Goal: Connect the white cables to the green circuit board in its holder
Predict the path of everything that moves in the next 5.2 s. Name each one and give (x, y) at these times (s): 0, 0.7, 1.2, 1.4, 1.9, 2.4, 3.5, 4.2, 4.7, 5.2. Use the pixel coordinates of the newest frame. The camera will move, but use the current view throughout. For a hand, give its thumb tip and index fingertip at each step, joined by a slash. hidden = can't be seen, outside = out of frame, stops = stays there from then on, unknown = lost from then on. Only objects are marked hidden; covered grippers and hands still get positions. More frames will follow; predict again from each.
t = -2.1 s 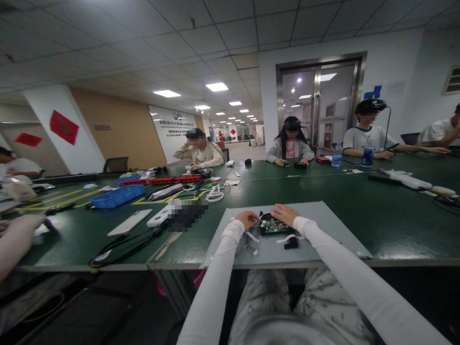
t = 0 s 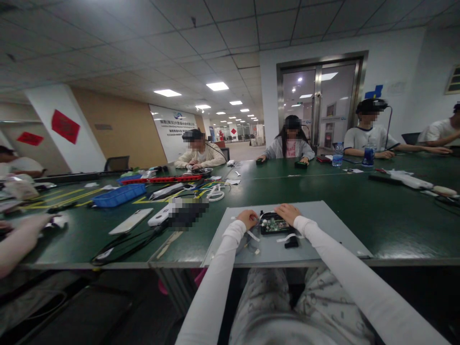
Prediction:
left hand: (255, 223)/(257, 219) (255, 222)/(257, 219) (255, 221)/(258, 219) (256, 220)/(258, 219) (257, 220)/(258, 219) (199, 213)/(188, 207) unknown

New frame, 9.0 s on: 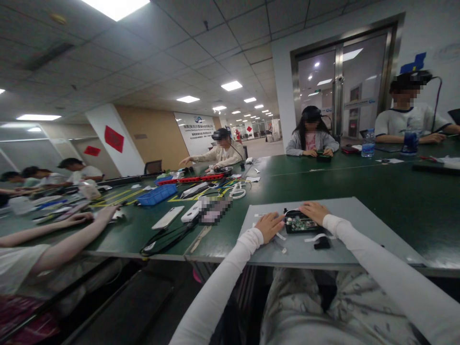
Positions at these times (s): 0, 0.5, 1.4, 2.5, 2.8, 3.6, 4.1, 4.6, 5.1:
left hand: (280, 226)/(284, 218) (280, 227)/(284, 219) (284, 234)/(286, 223) (283, 235)/(285, 225) (283, 236)/(285, 225) (283, 235)/(284, 225) (284, 234)/(285, 224) (282, 229)/(282, 229) (282, 227)/(279, 233)

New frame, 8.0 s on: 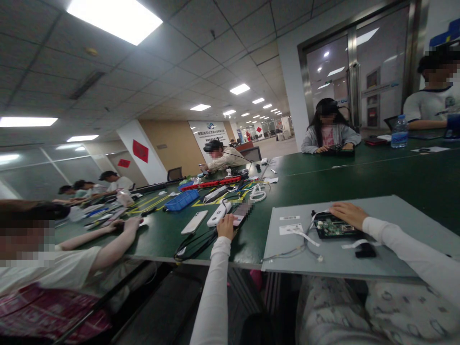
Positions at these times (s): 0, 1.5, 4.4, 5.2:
white flat ribbon cable: (315, 216) (315, 216) (312, 215) (307, 208)
left hand: (237, 227)/(234, 217) (230, 218)/(232, 213) (280, 225)/(283, 211) (294, 234)/(290, 209)
right hand: (334, 213)/(330, 211) (334, 212)/(330, 211) (331, 211)/(328, 210) (323, 204)/(320, 197)

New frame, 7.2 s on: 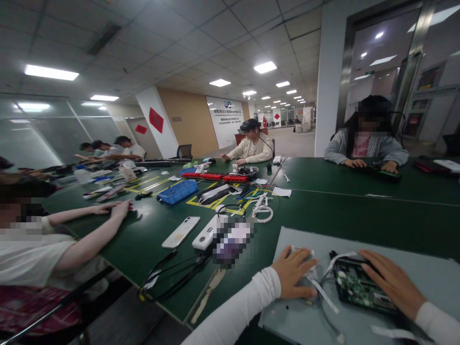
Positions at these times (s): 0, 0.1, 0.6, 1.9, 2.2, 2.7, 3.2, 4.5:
white flat ribbon cable: (334, 260) (335, 259) (333, 258) (333, 255) (332, 250) (334, 239) (333, 241) (335, 260)
left hand: (319, 301)/(319, 262) (318, 298)/(320, 261) (317, 295)/(318, 259) (316, 292)/(317, 257) (315, 286)/(317, 253) (314, 270)/(320, 245) (313, 271)/(319, 247) (317, 297)/(319, 262)
right hand: (370, 275)/(359, 257) (370, 273)/(359, 255) (367, 270)/(358, 253) (364, 267)/(356, 252) (361, 260)/(354, 246) (361, 247)/(355, 235) (362, 249)/(355, 237) (369, 276)/(359, 256)

